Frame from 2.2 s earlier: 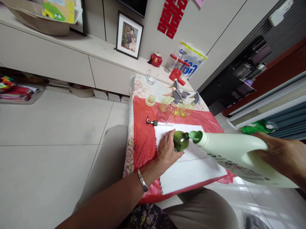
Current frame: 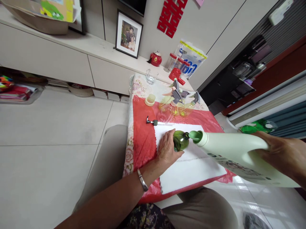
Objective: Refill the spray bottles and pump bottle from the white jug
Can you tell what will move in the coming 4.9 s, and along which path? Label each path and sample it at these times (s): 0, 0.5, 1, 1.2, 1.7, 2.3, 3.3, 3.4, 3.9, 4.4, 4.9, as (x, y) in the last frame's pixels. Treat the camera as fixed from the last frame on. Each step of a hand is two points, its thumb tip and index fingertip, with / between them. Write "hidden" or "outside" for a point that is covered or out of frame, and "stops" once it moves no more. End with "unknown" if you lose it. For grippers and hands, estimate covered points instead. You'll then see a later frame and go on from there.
left hand: (181, 152)/(176, 130) (181, 152)/(176, 130) (181, 152)/(173, 127) stops

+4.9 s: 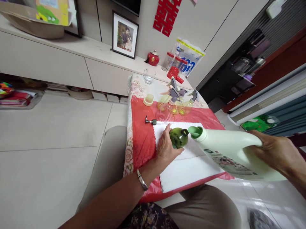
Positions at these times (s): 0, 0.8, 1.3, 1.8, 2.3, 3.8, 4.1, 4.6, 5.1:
white detergent jug: (233, 153) (216, 124) (212, 126) (218, 125) stops
black pump head with tube: (153, 122) (153, 122) (153, 122) (155, 123) (149, 123) hidden (193, 127) (186, 127) (185, 127)
left hand: (182, 150)/(170, 125) (182, 147)/(167, 124) (167, 130)/(166, 122) (154, 126)/(157, 124) (153, 126)/(151, 121) (189, 132)/(193, 143) (186, 134)/(194, 138) (181, 132)/(188, 130) (184, 132)/(186, 126)
right hand: (251, 146)/(244, 138) (222, 127)/(221, 132) (212, 133)/(214, 131) (244, 150)/(246, 141) (255, 152)/(260, 141) (212, 138)/(209, 131) (202, 136)/(197, 130) (190, 136)/(184, 130) (191, 134)/(185, 128)

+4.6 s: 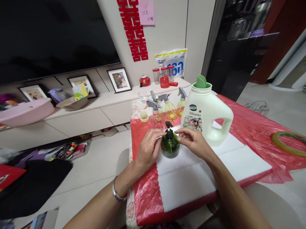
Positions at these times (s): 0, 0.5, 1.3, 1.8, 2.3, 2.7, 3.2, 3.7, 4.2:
left hand: (161, 138)/(168, 134) (170, 136)/(170, 129) (172, 137)/(169, 131) (174, 139)/(170, 132) (171, 139)/(168, 128) (172, 138)/(166, 126) (173, 137)/(161, 121) stops
right hand: (178, 137)/(175, 133) (177, 136)/(170, 131) (177, 136)/(170, 132) (170, 147)/(168, 134) stops

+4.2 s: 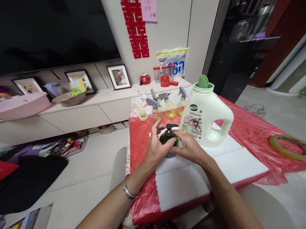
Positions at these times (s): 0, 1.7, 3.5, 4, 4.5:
round green pump bottle: (169, 142) (174, 139) (237, 104) (218, 99) hidden
black pump head with tube: (170, 130) (185, 120) (252, 87) (225, 90) hidden
left hand: (173, 138)/(161, 120) (157, 136)/(167, 131) unknown
right hand: (168, 148)/(166, 135) (172, 146)/(177, 120) (230, 104)/(260, 88) (218, 95)/(224, 93) (229, 102)/(232, 100)

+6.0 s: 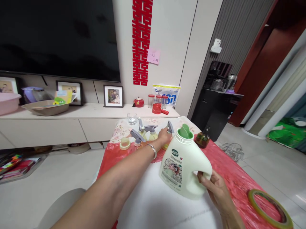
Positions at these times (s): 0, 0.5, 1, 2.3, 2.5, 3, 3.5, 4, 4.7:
yellow spray bottle: hidden (171, 126) (149, 152) (159, 194) (160, 191) (160, 191) (159, 193) stops
grey spray trigger head: hidden (168, 111) (138, 123) (156, 179) (157, 179) (156, 181) (111, 159) (119, 173) (116, 174)
right hand: (200, 180)/(197, 171) (200, 180)/(196, 169) (225, 177)/(219, 166) (151, 209)/(152, 176) (151, 208)/(150, 186) (151, 208)/(153, 177) (150, 210)/(159, 170) (149, 212)/(155, 176) (151, 213)/(157, 173)

